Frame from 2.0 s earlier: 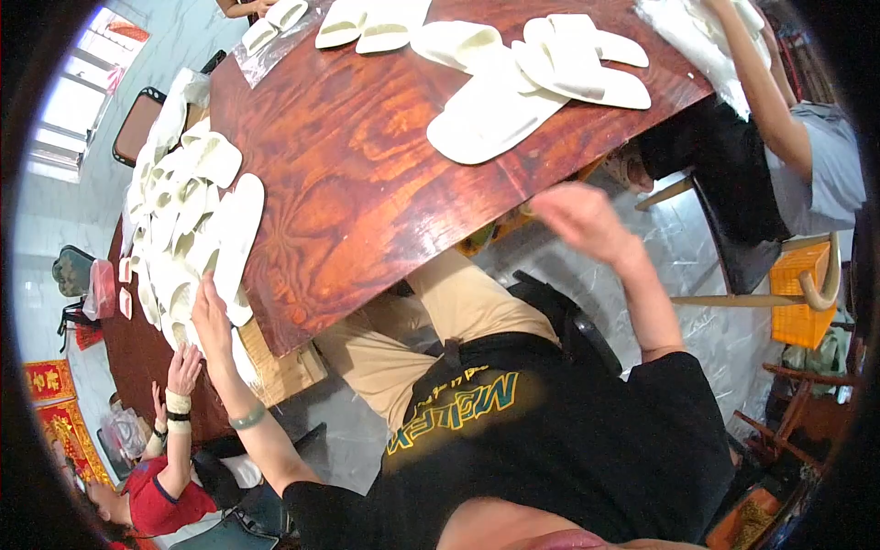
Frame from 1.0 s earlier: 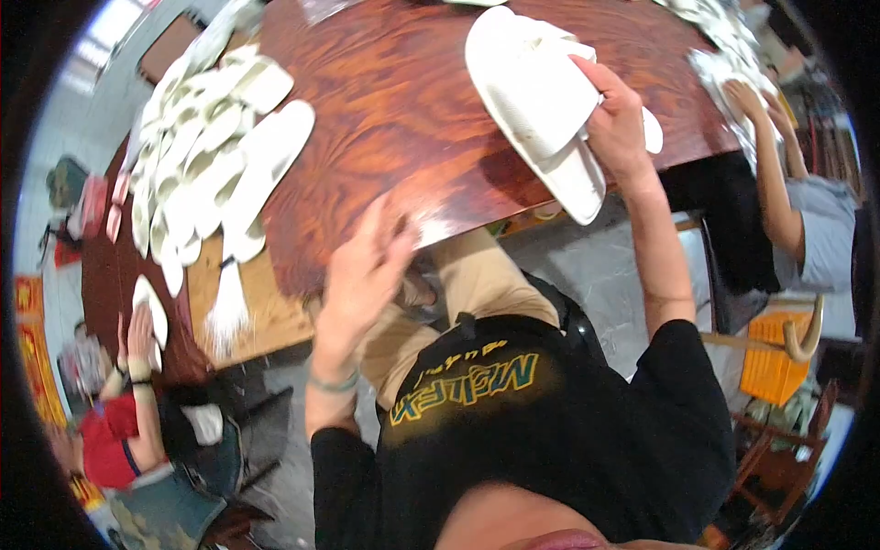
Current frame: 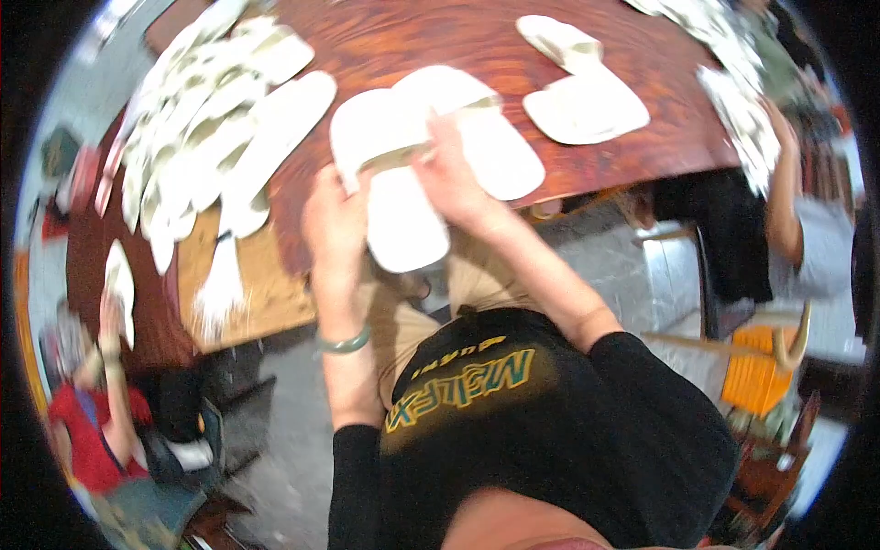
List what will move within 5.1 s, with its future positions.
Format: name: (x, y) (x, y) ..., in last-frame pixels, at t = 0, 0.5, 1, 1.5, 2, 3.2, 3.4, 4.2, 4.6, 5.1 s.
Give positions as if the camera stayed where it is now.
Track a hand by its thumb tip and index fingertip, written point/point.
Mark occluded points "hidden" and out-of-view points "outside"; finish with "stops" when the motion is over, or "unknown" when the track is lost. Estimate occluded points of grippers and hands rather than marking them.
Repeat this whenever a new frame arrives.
thin plastic loop tie: hidden hidden (442, 211) (401, 192) hidden (330, 186) hidden hidden hidden (352, 91)
left hand: (362, 177)/(347, 175) (436, 216)/(434, 195) (446, 262)/(444, 256) (394, 226)/(388, 241) (384, 166)/(378, 173) (325, 103)/(346, 105) (332, 91)/(352, 91) (337, 97)/(357, 91) (338, 100)/(360, 94) (342, 78)/(349, 89)
right hand: (415, 157)/(420, 107) (434, 240)/(422, 212) (460, 179)/(457, 170) (394, 96)/(390, 85) (358, 123)/(358, 123) (365, 147)/(356, 134) (365, 136)/(359, 125) (366, 120)/(356, 102) (361, 126)/(357, 116) (481, 149)/(483, 141)

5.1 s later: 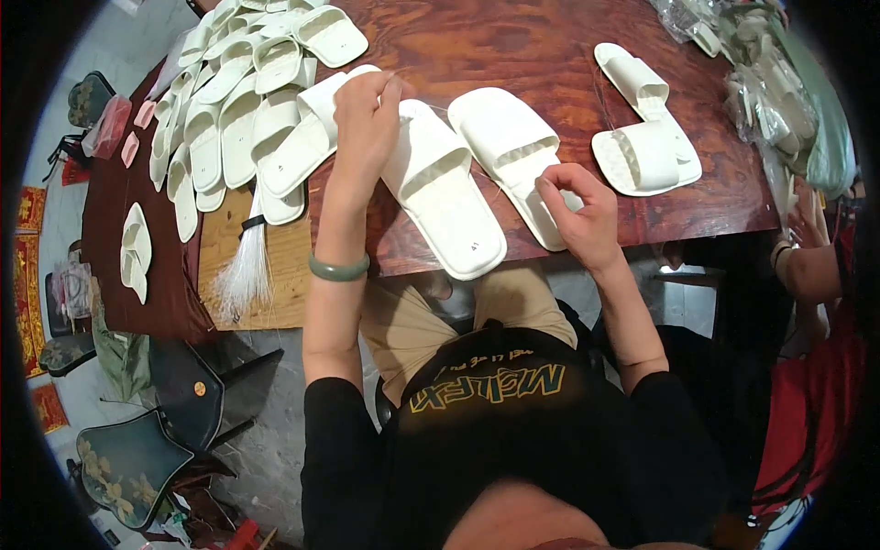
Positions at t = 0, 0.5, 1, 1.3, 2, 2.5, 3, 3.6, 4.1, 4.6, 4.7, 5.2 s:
thin plastic loop tie: (410, 99) (555, 201) (554, 215) hidden hidden hidden hidden (412, 68) (404, 55) (431, 50) (418, 58) (426, 64)
left hand: (400, 82)/(405, 93) (470, 91)/(470, 102) (475, 97)/(470, 103) (480, 104)/(480, 106) (479, 93)/(481, 103) (465, 85)/(461, 100) (465, 85)/(469, 86) (403, 54)/(410, 47) (389, 64)/(388, 62) (419, 63)/(430, 58) (408, 63)/(420, 61) (403, 60)/(417, 62)
right hand: (539, 186)/(541, 177) (563, 220)/(570, 216) (562, 234)/(569, 230) (537, 164)/(542, 159) (513, 147)/(515, 144) (506, 141)/(507, 138) (509, 143)/(509, 140) (423, 77)/(416, 77) (437, 59)/(427, 59) (454, 63)/(451, 58) (444, 68)/(444, 61) (445, 73)/(446, 67)

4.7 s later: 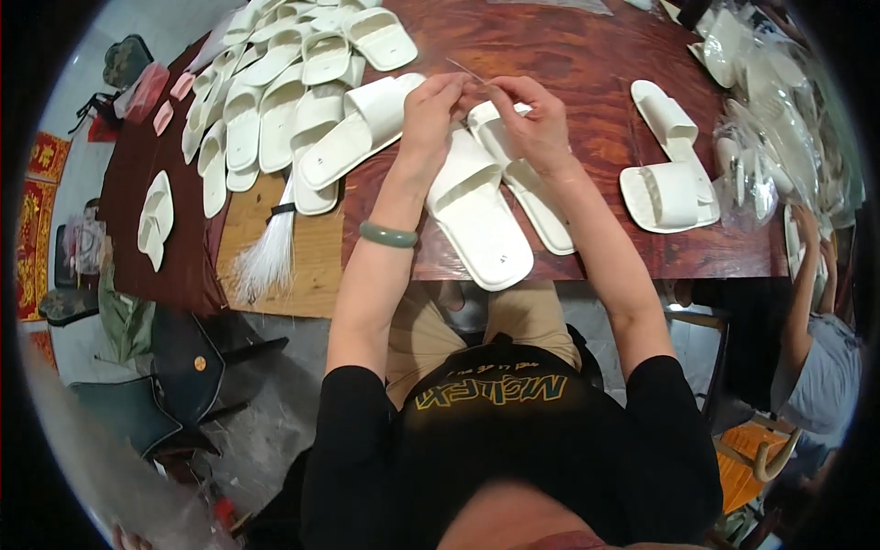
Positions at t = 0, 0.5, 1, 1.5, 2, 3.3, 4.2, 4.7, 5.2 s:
thin plastic loop tie: (472, 74) (478, 82) (481, 83) (485, 84) stops
left hand: (461, 78)/(473, 77) (457, 74)/(469, 78) (462, 77)/(474, 79) (472, 80)/(481, 84) (472, 82)/(482, 84) (483, 85)/(491, 88) (474, 86)/(484, 89) stops

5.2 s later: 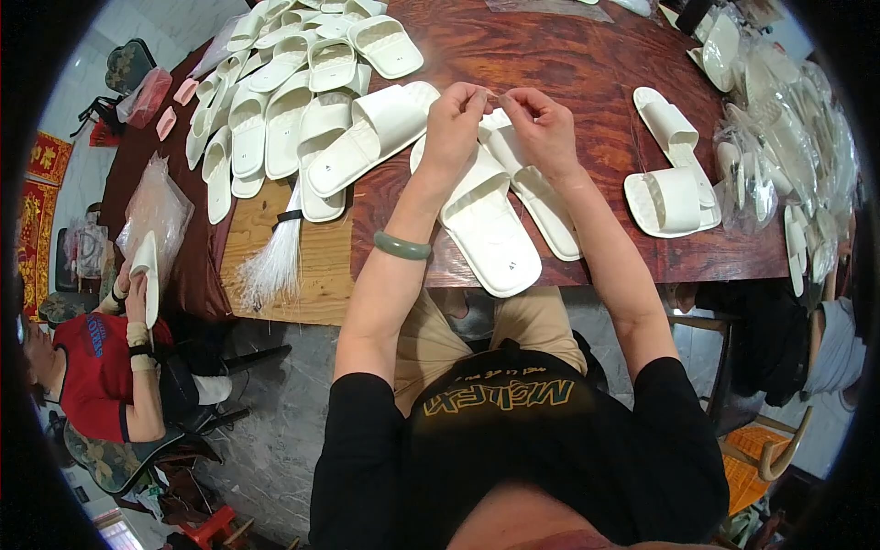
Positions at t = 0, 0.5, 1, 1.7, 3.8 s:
white slide slipper: (484, 217) (484, 217) (484, 217) (466, 190) hidden
white slide slipper: (533, 188) (533, 188) (533, 188) (551, 180) hidden
white slide slipper: (672, 202) (672, 202) (672, 202) (672, 202) (594, 180)
white slide slipper: (668, 125) (668, 125) (668, 125) (668, 125) (641, 140)
thin plastic loop tie: (495, 95) (496, 97) (517, 85) hidden hidden
left hand: (481, 91)/(489, 94) (483, 93)/(491, 96) (257, 77)/(250, 71) (512, 167)/(481, 178) (562, 199)/(543, 200)
right hand: (502, 100)/(503, 98) (502, 99)/(503, 97) (523, 83)/(521, 79) (536, 78)/(535, 76) (610, 174)/(621, 145)

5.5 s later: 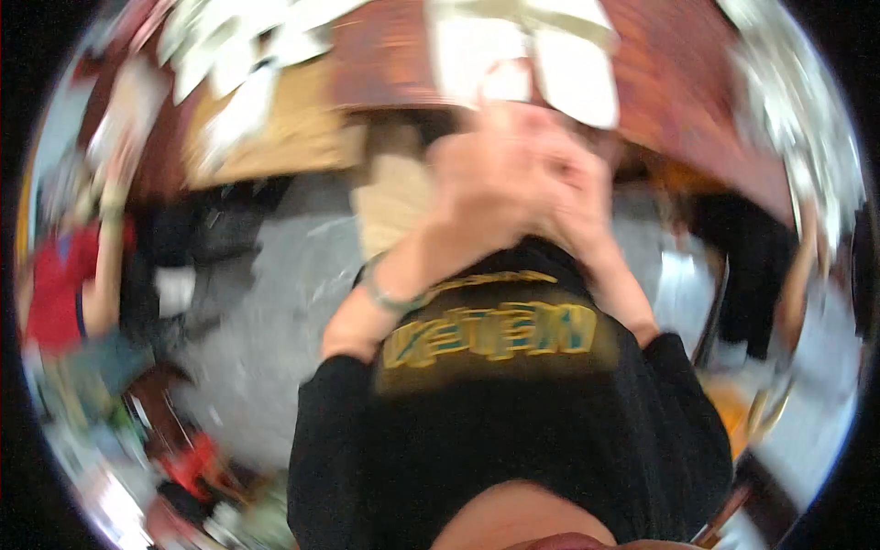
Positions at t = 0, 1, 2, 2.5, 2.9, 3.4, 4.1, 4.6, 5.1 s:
thin plastic loop tie: hidden hidden hidden (478, 209) (497, 31) (473, 68) (477, 22) (492, 1) outside
left hand: (554, 154)/(544, 123) (566, 222)/(558, 211) (534, 242)/(537, 249) (458, 100)/(472, 114) (488, 42)/(492, 56) (459, 88)/(460, 103) (447, 44)/(447, 60) (474, 23)/(481, 38) (490, 8)/(501, 14)
right hand: (521, 159)/(517, 124) (604, 218)/(585, 208) (546, 228)/(525, 220) (545, 246)/(531, 240) (538, 43)/(519, 23) (511, 40)/(499, 35) outside outside outside

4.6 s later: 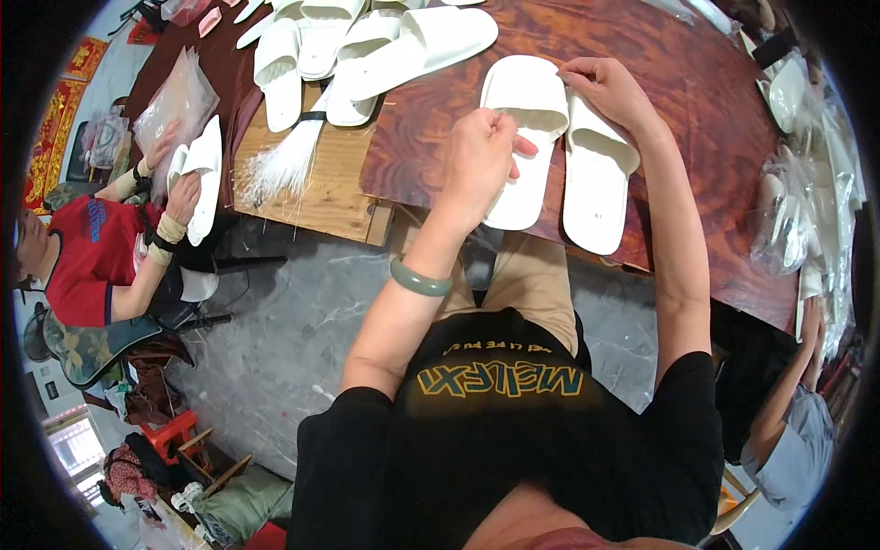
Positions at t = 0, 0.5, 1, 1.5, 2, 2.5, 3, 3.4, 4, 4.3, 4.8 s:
thin plastic loop tie: (541, 96) (559, 75) (576, 55) (547, 58) (587, 85) (621, 113) (606, 167) hidden hidden hidden (609, 68)
left hand: (518, 123)/(522, 138) (537, 106)/(548, 110) (541, 127)/(536, 121) (554, 88)/(567, 97) (545, 92)/(561, 99) (527, 81)/(523, 91) (592, 73)/(590, 81) (604, 98)/(604, 105) (580, 70)/(576, 76) (592, 74)/(587, 78) (584, 49)/(587, 49)
right hand: (568, 74)/(565, 74) (558, 68)/(560, 75) (593, 44)/(592, 41) (581, 117)/(550, 87) (543, 138)/(522, 117) (606, 145)/(601, 141) (605, 217)/(611, 218) (634, 180)/(638, 178) (596, 159)/(599, 160) (598, 159)/(601, 160) (638, 105)/(642, 98)

